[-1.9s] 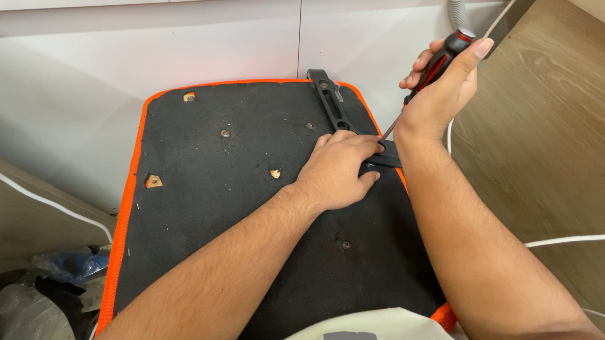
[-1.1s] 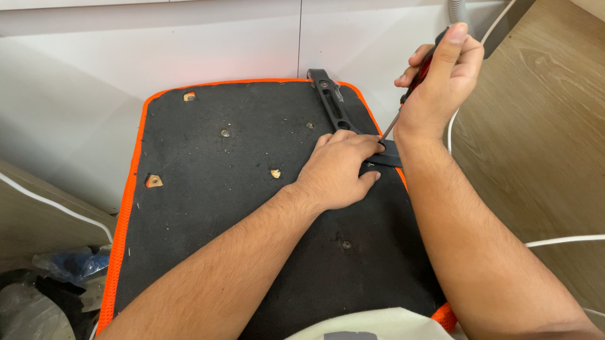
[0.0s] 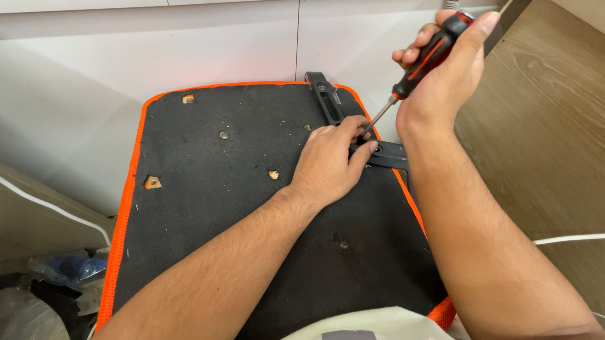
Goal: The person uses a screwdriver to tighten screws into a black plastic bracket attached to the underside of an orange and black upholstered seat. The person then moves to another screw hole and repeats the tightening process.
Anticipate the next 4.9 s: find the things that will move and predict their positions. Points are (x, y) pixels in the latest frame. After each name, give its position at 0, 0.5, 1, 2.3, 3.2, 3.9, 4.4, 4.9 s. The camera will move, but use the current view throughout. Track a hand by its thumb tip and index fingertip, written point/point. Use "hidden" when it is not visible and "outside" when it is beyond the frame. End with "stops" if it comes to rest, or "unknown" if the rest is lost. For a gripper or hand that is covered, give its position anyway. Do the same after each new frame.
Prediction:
red and black screwdriver: (416, 74) (361, 86) (357, 86) (358, 87) (358, 87) (362, 93) stops
left hand: (375, 144)/(365, 125) (349, 121)/(345, 140) (347, 118)/(347, 140) (348, 119)/(348, 141) (347, 120)/(348, 141) stops
right hand: (505, 16)/(439, 24) (403, 67)/(384, 88) (375, 146)/(389, 147) (377, 150)/(389, 144) (378, 149)/(386, 146) (378, 149)/(387, 147) (376, 150)/(388, 145) (375, 149)/(377, 147)

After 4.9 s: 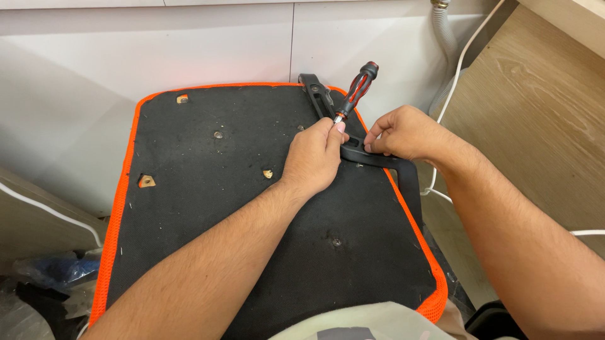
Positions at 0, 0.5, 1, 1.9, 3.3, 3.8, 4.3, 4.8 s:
right hand: (367, 150)/(369, 148) (369, 152)/(379, 151) (369, 151)/(380, 149) (367, 149)/(379, 148) (372, 148)/(379, 146) (368, 151)/(387, 147) (372, 149)/(371, 148) (369, 151)/(388, 147)

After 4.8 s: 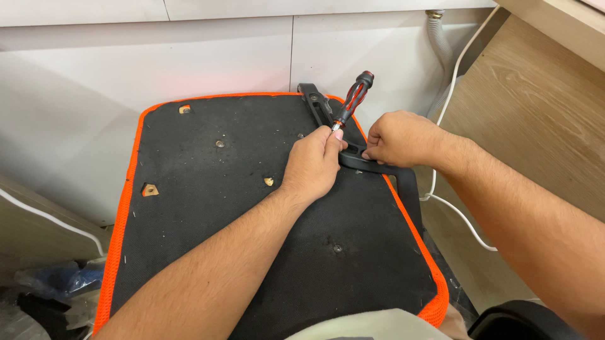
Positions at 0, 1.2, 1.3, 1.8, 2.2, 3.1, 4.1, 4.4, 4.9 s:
right hand: (367, 158)/(385, 155) (367, 159)/(378, 153) (367, 159)/(378, 154) (367, 158)/(375, 153) (371, 160)/(369, 155) (365, 160)/(382, 156) (374, 154)/(379, 150) (376, 155)/(378, 151) (375, 153)/(373, 152)

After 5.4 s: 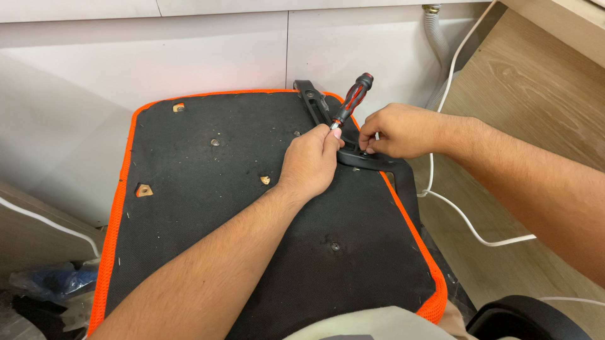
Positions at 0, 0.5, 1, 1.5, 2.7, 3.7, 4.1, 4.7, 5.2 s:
right hand: (370, 151)/(366, 149) (376, 152)/(370, 155) (379, 153)/(372, 151) (371, 154)/(371, 155) (362, 155)/(374, 157) (361, 154)/(372, 152) (364, 150)/(371, 150) (362, 154)/(379, 151) (363, 153)/(378, 153)

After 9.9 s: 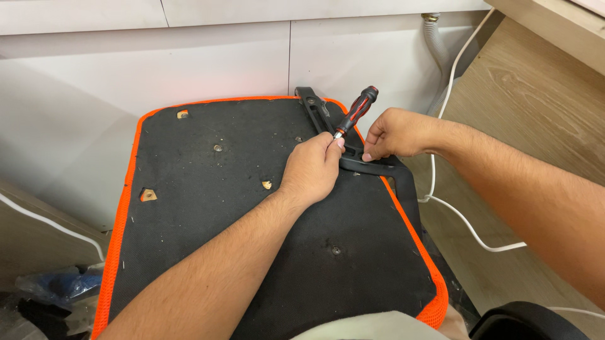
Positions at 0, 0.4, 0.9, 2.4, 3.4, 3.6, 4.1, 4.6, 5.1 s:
red and black screwdriver: (353, 116) (353, 116) (353, 117) (357, 118) (363, 122) (363, 122) (360, 117) (406, 98) (424, 105)
left hand: (341, 141)/(335, 159) (341, 141)/(334, 160) (341, 141)/(335, 158) (345, 142)/(337, 156) (349, 145)/(341, 161) (347, 147)/(339, 160) (345, 144)/(339, 161) (370, 178)/(361, 153) (367, 182)/(363, 152)
right hand: (366, 160)/(370, 159) (368, 160)/(370, 154) (369, 161)/(369, 157) (365, 161)/(374, 158) (365, 159)/(376, 156) (367, 160)/(378, 156) (363, 148)/(353, 140) (414, 72)/(405, 80) (426, 89)/(422, 92)

